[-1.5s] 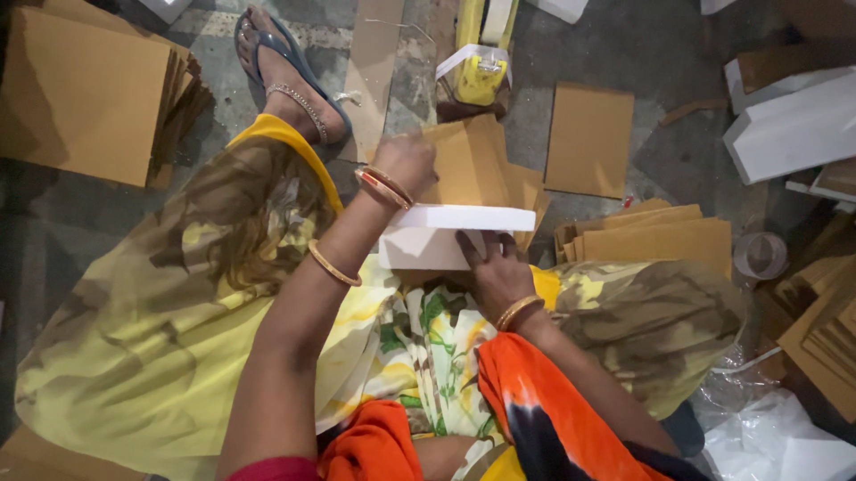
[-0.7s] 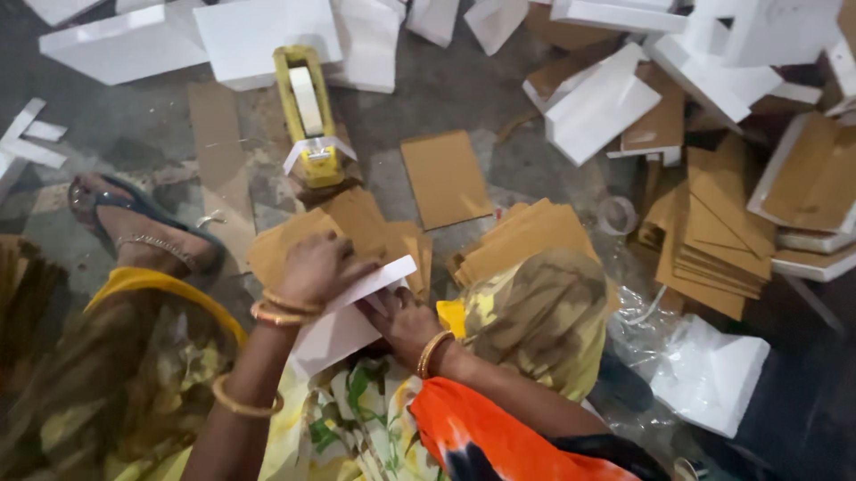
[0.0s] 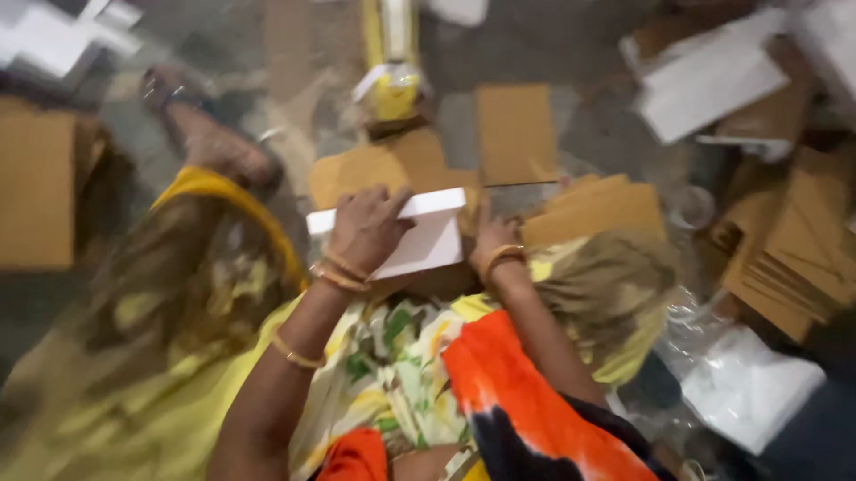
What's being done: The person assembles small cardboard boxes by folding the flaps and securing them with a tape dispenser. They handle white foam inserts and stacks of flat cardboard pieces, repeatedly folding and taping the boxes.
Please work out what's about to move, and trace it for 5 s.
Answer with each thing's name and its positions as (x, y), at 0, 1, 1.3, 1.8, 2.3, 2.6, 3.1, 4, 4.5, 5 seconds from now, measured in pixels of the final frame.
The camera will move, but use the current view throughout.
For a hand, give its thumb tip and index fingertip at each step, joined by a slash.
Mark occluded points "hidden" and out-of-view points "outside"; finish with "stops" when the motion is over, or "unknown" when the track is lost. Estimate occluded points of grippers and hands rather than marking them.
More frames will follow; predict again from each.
white folded box piece: (401, 234) (382, 221) (379, 225) (389, 215) (387, 214) (391, 213) (393, 209) (384, 187) (394, 189) (394, 186)
small brown cardboard sheet: (518, 134) (518, 134) (518, 134) (518, 134) (519, 127) (534, 124) (436, 145) (374, 226) (390, 223) (387, 222)
stack of brown cardboard sheets: (399, 180) (371, 192) (366, 189) (376, 192) (363, 259) stops
left hand: (412, 225)/(408, 201) (392, 212)/(389, 183) (396, 217)/(395, 187) (401, 208)/(398, 174) (401, 207)/(398, 177) (404, 204)/(395, 168) (391, 204)/(390, 182) (380, 202)/(384, 175) (376, 203)/(351, 148) (329, 161)/(333, 162)
right hand: (482, 247)/(490, 195) (456, 213)/(461, 194) (442, 166)/(451, 157) (457, 165)/(469, 162) (488, 151)/(513, 146) (524, 132)/(529, 122) (469, 222)/(463, 186) (411, 233)/(414, 213) (436, 196)/(443, 172) (422, 201)/(435, 171)

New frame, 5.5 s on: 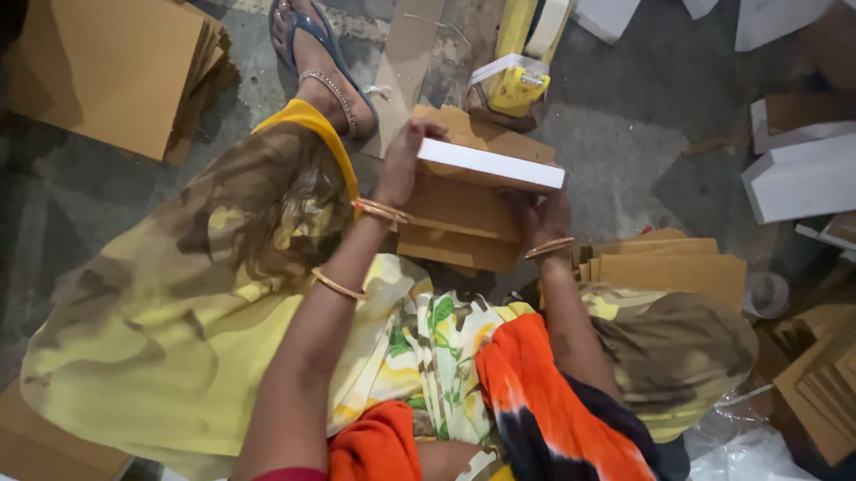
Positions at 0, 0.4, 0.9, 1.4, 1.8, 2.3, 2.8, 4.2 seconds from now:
white folded box piece: (488, 167) (488, 165) (487, 162) (484, 160) (487, 156) (485, 149) (488, 150) (500, 185)
small brown cardboard sheet: (475, 203) (473, 201) (480, 203) (478, 200) (485, 201) (479, 199) (482, 201) (487, 230)
left hand: (414, 118)/(440, 124) (443, 134)/(439, 139) (497, 182)/(486, 139) (487, 173)/(482, 140) (485, 173)/(483, 145) (493, 168)/(482, 140) (495, 169)/(483, 139) (486, 188)/(498, 169)
right hand: (508, 187)/(536, 167) (500, 189)/(541, 162) (506, 183)/(541, 159) (516, 194)/(536, 151) (545, 73)/(541, 77) (520, 195)/(518, 193) (520, 187)/(536, 186) (536, 181)/(529, 152)

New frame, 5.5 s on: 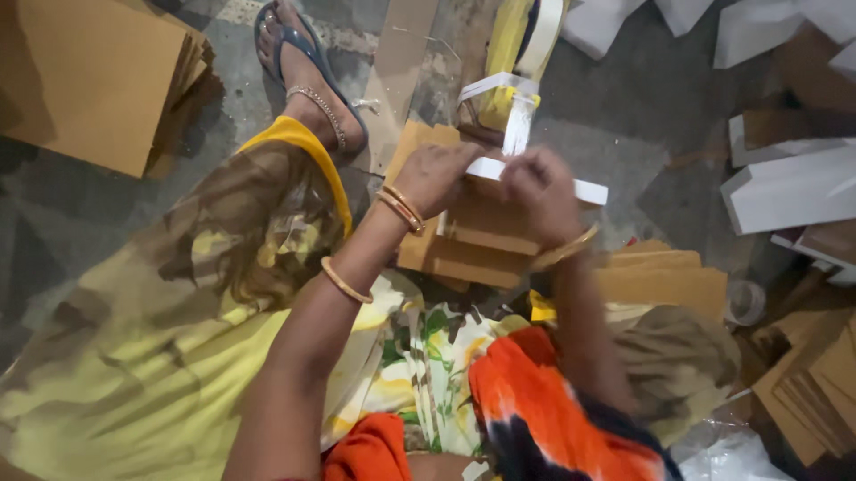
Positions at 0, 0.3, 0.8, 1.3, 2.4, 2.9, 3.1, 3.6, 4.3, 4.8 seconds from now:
white folded box piece: (515, 178) (540, 177) (541, 180) (524, 175) (527, 206) (526, 206) (522, 199) (536, 183) (467, 165) (466, 168)
small brown cardboard sheet: (498, 219) (536, 218) (537, 214) (514, 223) (515, 246) (514, 247) (516, 241) (526, 222) (473, 205) (476, 211)
left hand: (460, 174)/(477, 153) (473, 177)/(487, 151) (484, 187)/(488, 156) (472, 189)/(486, 147) (481, 211)/(489, 172) (467, 202)/(488, 175) (464, 206)/(475, 163) (500, 200)/(478, 145) (444, 177)/(454, 150) (444, 176)/(454, 153)
right hand: (514, 172)/(512, 169) (481, 202)/(479, 194) (494, 206)/(499, 199) (505, 126)/(526, 87) (498, 177)/(494, 157) (502, 159)/(502, 151) (519, 184)/(528, 153) (565, 226)/(588, 203) (505, 239)/(504, 231) (545, 90)/(541, 92)

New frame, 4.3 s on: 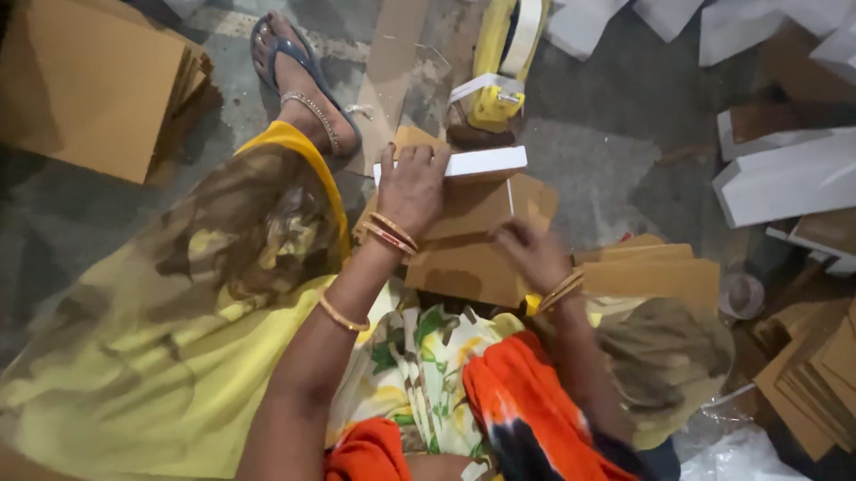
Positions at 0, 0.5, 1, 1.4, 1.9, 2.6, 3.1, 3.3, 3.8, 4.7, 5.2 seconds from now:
white folded box piece: (457, 166) (457, 169) (469, 163) (471, 164) (471, 162) (490, 191) (508, 194) (514, 195) (529, 181) (513, 171) (512, 178)
small brown cardboard sheet: (465, 204) (469, 211) (469, 204) (474, 208) (477, 209) (474, 232) (494, 234) (497, 232) (490, 218) (504, 216) (498, 223)
left hand: (436, 177)/(445, 151) (435, 177)/(444, 154) (446, 172)/(456, 146) (447, 177)/(458, 147) (446, 177)/(460, 145) (467, 186)/(483, 168) (442, 188)/(456, 161) (444, 192)/(457, 166) (464, 178)/(471, 151) (470, 191)/(477, 154) (466, 197)/(472, 155)
right hand: (499, 238)/(498, 230) (532, 90)/(529, 93) (507, 195)/(507, 191) (521, 186)/(536, 146) (506, 133)/(520, 84) (550, 163)/(555, 145) (551, 226)/(543, 182) (574, 139)/(571, 118) (492, 191)/(492, 188) (523, 162)/(532, 147) (489, 138)/(515, 88)

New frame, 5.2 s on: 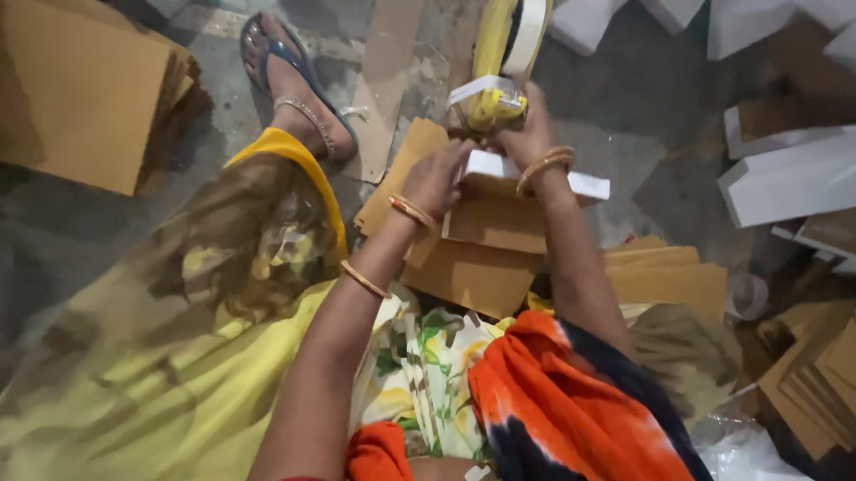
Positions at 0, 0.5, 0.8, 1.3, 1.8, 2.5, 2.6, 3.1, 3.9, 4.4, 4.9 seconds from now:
white folded box piece: (515, 172) (522, 204) (519, 205) (515, 208) (548, 181) hidden hidden hidden hidden hidden hidden
small brown cardboard sheet: (500, 218) (506, 243) (499, 242) (500, 246) (535, 221) hidden hidden hidden hidden hidden hidden
white folded box piece: hidden hidden hidden hidden hidden hidden hidden hidden (597, 148) (581, 168) (497, 195)
brown cardboard sheet: hidden hidden hidden hidden hidden (492, 236) (492, 236) (492, 236) (492, 236) (485, 265) (448, 232)
left hand: (468, 192)/(474, 148) (466, 214)/(479, 173) (472, 214)/(470, 173) (470, 217)/(476, 182) (475, 211)/(465, 166) (468, 233)/(449, 175) (471, 232)/(449, 171) (477, 228)/(455, 168) (473, 229)/(457, 172) (463, 231)/(457, 198) (429, 169)/(431, 158)
right hand: (491, 130)/(518, 78) (490, 163)/(484, 137) (489, 174)/(485, 147) (489, 165)/(488, 141) (588, 238)/(605, 196) (516, 65)/(518, 23) (569, 13)/outside outside (592, 230)/(628, 200) (583, 264)/(614, 251) (503, 290)/(531, 235)

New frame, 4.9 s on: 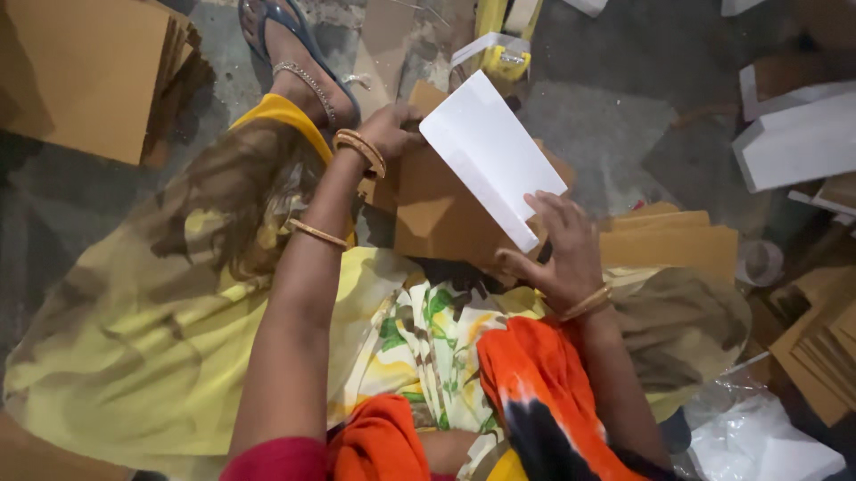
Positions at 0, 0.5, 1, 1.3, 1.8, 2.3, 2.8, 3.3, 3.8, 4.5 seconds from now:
white folded box piece: (492, 158) (482, 182) (470, 191) (473, 187) (484, 187) (481, 174) (483, 168) (480, 165) (472, 169) (463, 173)
brown cardboard sheet: (448, 203) (422, 200) (463, 230) (461, 234) hidden hidden hidden hidden hidden hidden
left hand: (427, 139)/(429, 128) (411, 130)/(423, 117) (463, 183)/(456, 153) (436, 174)/(444, 149) (462, 176)/(462, 145) (480, 166)/(469, 133) (482, 162)/(473, 120) (479, 160)/(468, 127) (472, 162)/(477, 124) (198, 255)/(200, 232)
right hand: (502, 254)/(528, 197) (498, 248)/(492, 210) (469, 258)/(463, 196) (486, 235)/(495, 197) (515, 181)/(544, 136) (520, 158)/(529, 132) (529, 154)/(536, 126) (525, 183)/(555, 141) (504, 165)/(513, 131) (503, 166)/(517, 127)

